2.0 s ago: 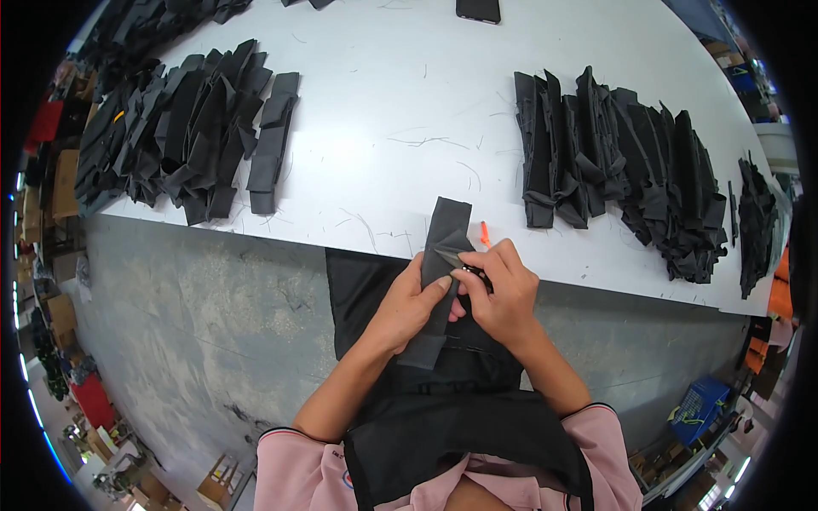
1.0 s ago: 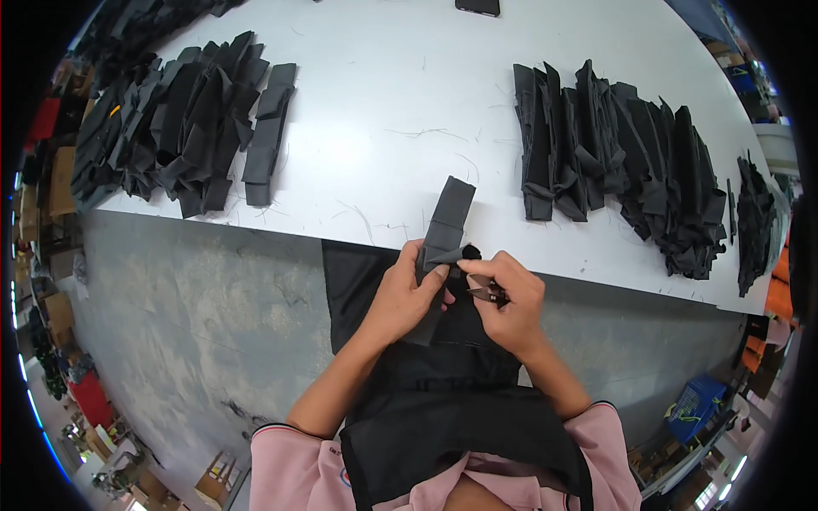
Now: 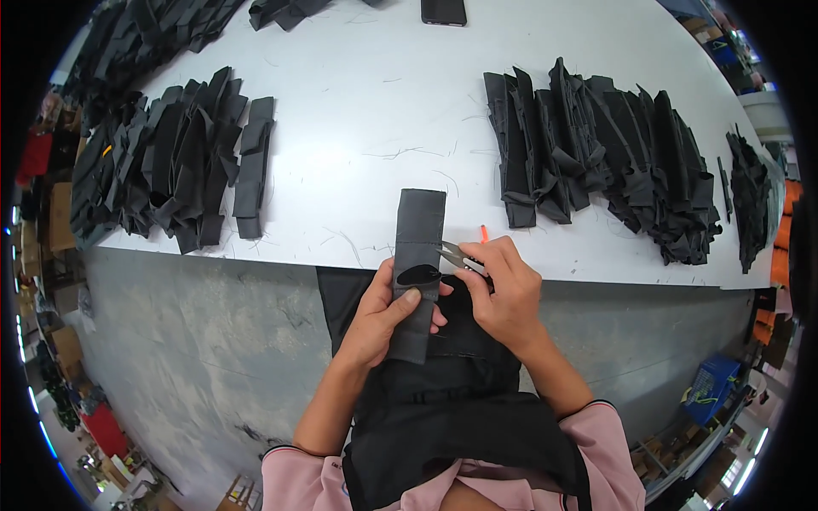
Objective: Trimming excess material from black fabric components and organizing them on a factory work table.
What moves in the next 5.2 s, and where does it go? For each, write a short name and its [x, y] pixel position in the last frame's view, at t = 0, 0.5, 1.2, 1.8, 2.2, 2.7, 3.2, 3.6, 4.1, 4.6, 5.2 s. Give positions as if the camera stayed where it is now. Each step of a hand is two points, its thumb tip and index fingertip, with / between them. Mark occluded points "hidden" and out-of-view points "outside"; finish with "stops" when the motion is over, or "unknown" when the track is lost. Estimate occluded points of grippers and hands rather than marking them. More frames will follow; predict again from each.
black fabric strap with loop: [417, 272] [416, 277] [418, 281] [424, 279] [430, 278] [428, 279] [421, 272] [404, 270] [372, 230] [359, 224] [364, 225]
thread snips with orange cord: [468, 263] [469, 256] [472, 268] [476, 264] [468, 277] [448, 272] [471, 238] [510, 252] [442, 285] [434, 298] [421, 316]
left hand: [420, 290]/[421, 259] [417, 289]/[422, 271] [416, 290]/[433, 284] [426, 296]/[428, 267] [430, 299]/[427, 263] [430, 301]/[423, 263] [421, 285]/[421, 249] [400, 274]/[408, 264] [363, 233]/[380, 217] [347, 215]/[366, 207] [355, 212]/[368, 208]
right hand: [465, 266]/[470, 248] [467, 266]/[466, 251] [461, 275]/[468, 258] [471, 268]/[475, 253] [466, 277]/[459, 254] [458, 281]/[445, 255] [464, 241]/[469, 217] [484, 239]/[488, 241] [442, 295]/[446, 269] [425, 314]/[431, 282] [424, 322]/[419, 308]

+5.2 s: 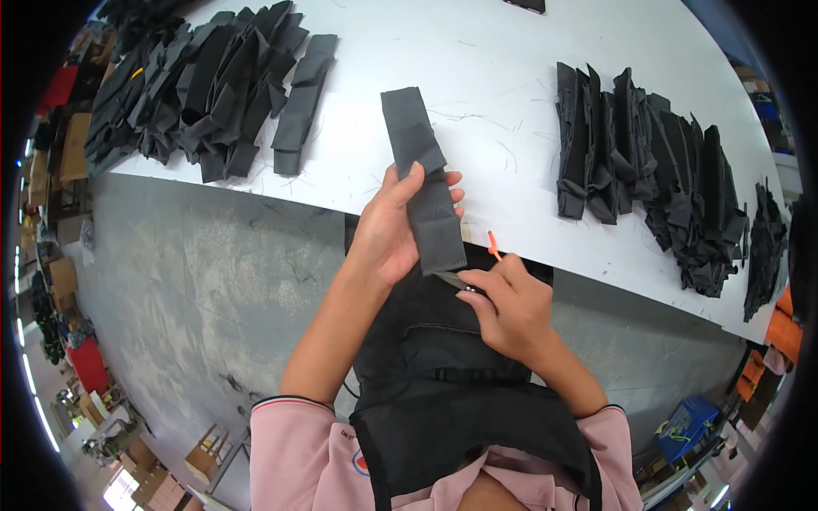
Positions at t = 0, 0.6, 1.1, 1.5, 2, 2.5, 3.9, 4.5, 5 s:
black fabric strap with loop: [423, 179] [417, 175] [417, 178] [433, 181] [431, 180] [431, 193] [449, 201] [450, 218] [469, 251]
thread snips with orange cord: [464, 285] [476, 278] [471, 279] [485, 245] [463, 320] [499, 269] [469, 274] [497, 250] [542, 197]
left hand: [419, 163]/[428, 163] [406, 162]/[424, 157] [406, 163]/[425, 162] [430, 172]/[442, 164] [433, 168]/[444, 158] [436, 178]/[441, 169] [452, 191]/[458, 180] [448, 203]/[467, 199] [465, 271]/[458, 246]
right hand: [464, 293]/[466, 277] [478, 287]/[482, 268] [474, 289]/[480, 271] [466, 255]/[475, 236] [467, 293]/[461, 285] [492, 281]/[504, 253] [477, 290]/[480, 268] [492, 260]/[502, 236] [515, 191]/[512, 206]

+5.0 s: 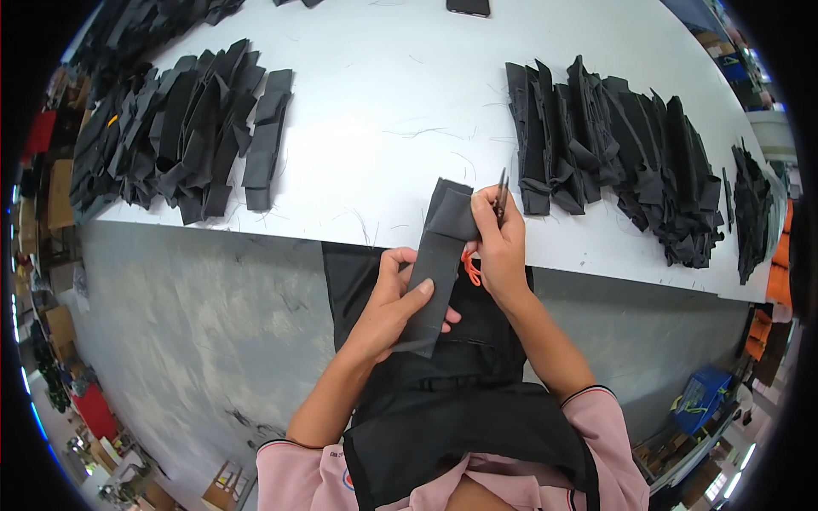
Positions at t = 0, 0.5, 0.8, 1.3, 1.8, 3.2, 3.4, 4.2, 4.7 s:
black fabric strap with loop: [436, 262] [417, 280] [422, 262] [426, 263] [424, 266] [429, 267] [431, 270] [432, 283] [436, 284]
thread snips with orange cord: [501, 199] [499, 219] [477, 261] [475, 267] [475, 270] [460, 270] [459, 269] [468, 276] [470, 278]
left hand: [435, 282]/[427, 258] [426, 272]/[428, 255] [420, 265]/[430, 247] [426, 269]/[433, 251] [424, 270]/[431, 255] [430, 281]/[430, 270] [432, 280]/[434, 268] [433, 298]/[441, 285] [435, 299]/[439, 288]
right hand: [473, 198]/[473, 213] [480, 220]/[471, 214] [475, 272]/[480, 248] [469, 275]/[474, 255] [471, 280]/[481, 262] [453, 277]/[465, 262] [454, 276]/[467, 260] [470, 289]/[473, 268] [467, 290]/[470, 273]

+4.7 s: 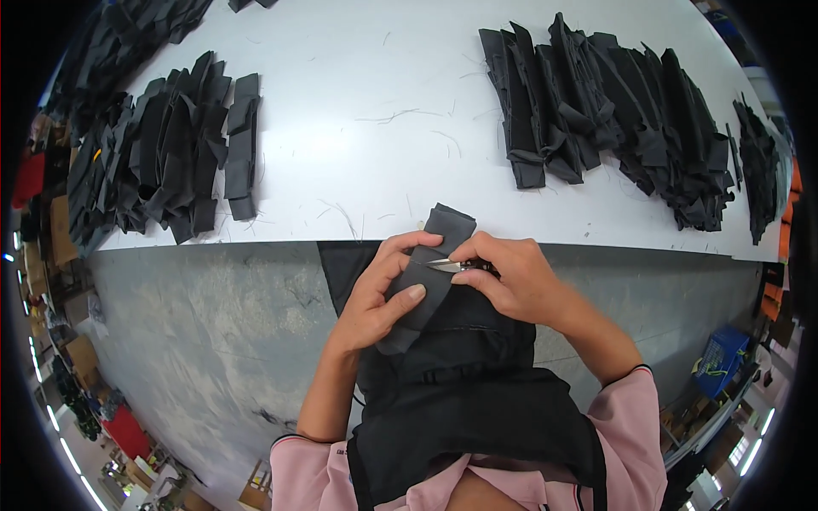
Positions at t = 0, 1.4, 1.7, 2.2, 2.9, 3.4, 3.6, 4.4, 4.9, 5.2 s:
black fabric strap with loop: [426, 276] [411, 235] [416, 234] [412, 243] [409, 250] [410, 260] [411, 260] [422, 268] [422, 269] [405, 251]
thread snips with orange cord: [461, 266] [474, 232] [457, 232] [453, 251] [485, 265] [460, 272] [466, 272] [446, 283] [454, 281] [480, 257]
left hand: [425, 293]/[430, 279] [409, 237]/[406, 245] [414, 235]/[408, 246] [408, 236]/[391, 259] [395, 222]/[400, 250] [396, 230]/[400, 256] [396, 229]/[408, 247] [412, 238]/[398, 269] [414, 236]/[406, 266] [394, 226]/[406, 234]
right hand: [460, 278]/[461, 260] [456, 239]/[467, 218] [459, 236]/[463, 221] [440, 264]/[435, 233] [475, 273]/[481, 250] [465, 273]/[464, 255] [460, 282]/[461, 268] [457, 292]/[449, 270] [457, 294]/[457, 277] [471, 272]/[474, 246]

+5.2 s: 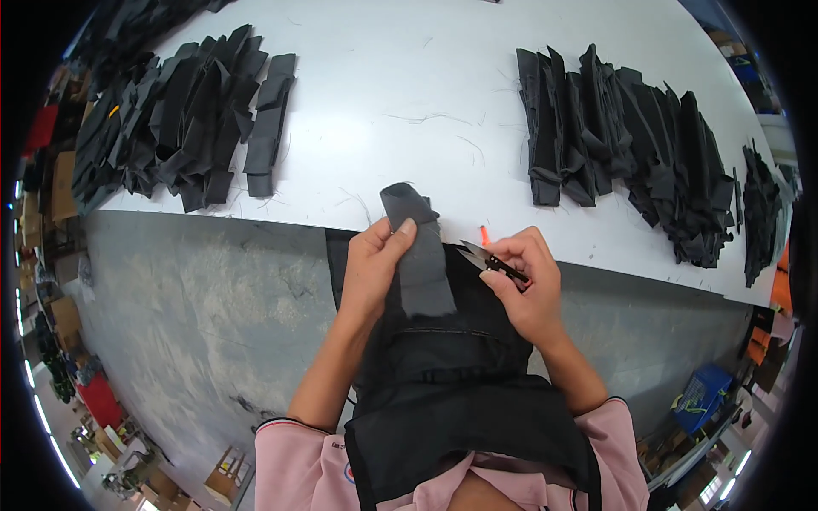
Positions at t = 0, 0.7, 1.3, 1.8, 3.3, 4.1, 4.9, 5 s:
black fabric strap with loop: [418, 250] [398, 226] [268, 120] stops
thread snips with orange cord: [493, 263] [486, 248] [561, 185] [552, 116] [562, 194] [533, 159] [501, 169] [493, 176]
black fabric strap with loop: [561, 125] [561, 125] [561, 125] [561, 125] [511, 178] [501, 172] [462, 190] [455, 197]
left hand: [413, 224]/[422, 233] [361, 217]/[389, 229] [206, 178]/[220, 132] [293, 153]/[276, 126] [519, 171]/[502, 140] [511, 207]/[484, 142] [448, 188]/[454, 162] [435, 184]/[442, 172]
right hand: [483, 277]/[490, 252] [463, 254]/[457, 257] [542, 185]/[536, 185] [546, 124]/[569, 113] [537, 190]/[521, 169] [497, 181]/[503, 148] [500, 182]/[498, 158] [492, 187]/[490, 168]

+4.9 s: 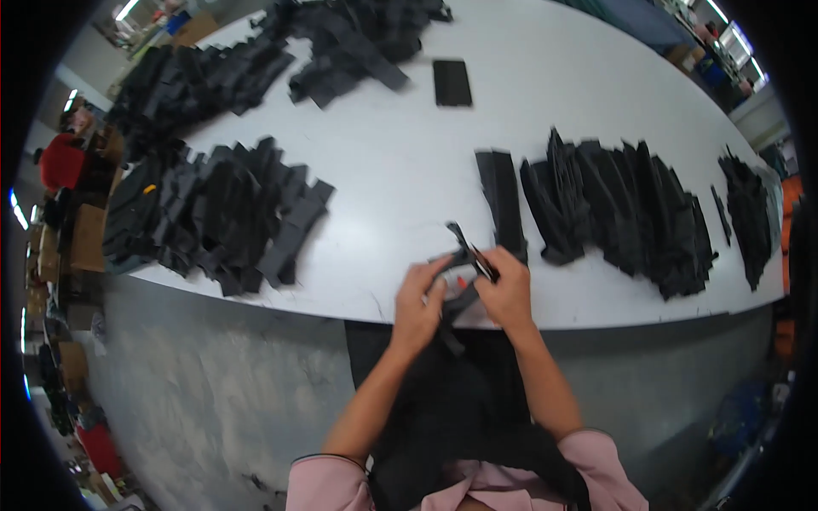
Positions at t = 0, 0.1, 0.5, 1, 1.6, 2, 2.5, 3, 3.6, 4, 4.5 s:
thread snips with orange cord: [482, 263] [477, 269] [472, 304] [467, 306] [470, 322] [461, 322] [457, 333] [456, 342] [466, 353] [517, 354] [471, 329]
black fabric strap with loop: [454, 284] [448, 290] [432, 328] [429, 338] [430, 344] [433, 346] [427, 351] [428, 358] [432, 352] [439, 338] [448, 302]
left hand: [441, 284]/[445, 262] [431, 281]/[436, 271] [417, 284]/[437, 297] [422, 294]/[435, 313] [427, 302]/[439, 321] [432, 303]/[444, 323] [433, 307]/[442, 328] [440, 314]/[448, 333] [436, 312]/[438, 333] [432, 305]/[436, 321] [430, 319]/[424, 292]
right hand: [482, 274]/[478, 254] [477, 279]/[474, 263] [460, 314]/[466, 292] [479, 315]/[463, 299] [478, 330]/[472, 310] [471, 335]/[466, 316] [478, 337]/[466, 323] [472, 347]/[462, 333] [466, 352]/[460, 338] [495, 373]/[500, 367] [465, 327]/[465, 316]

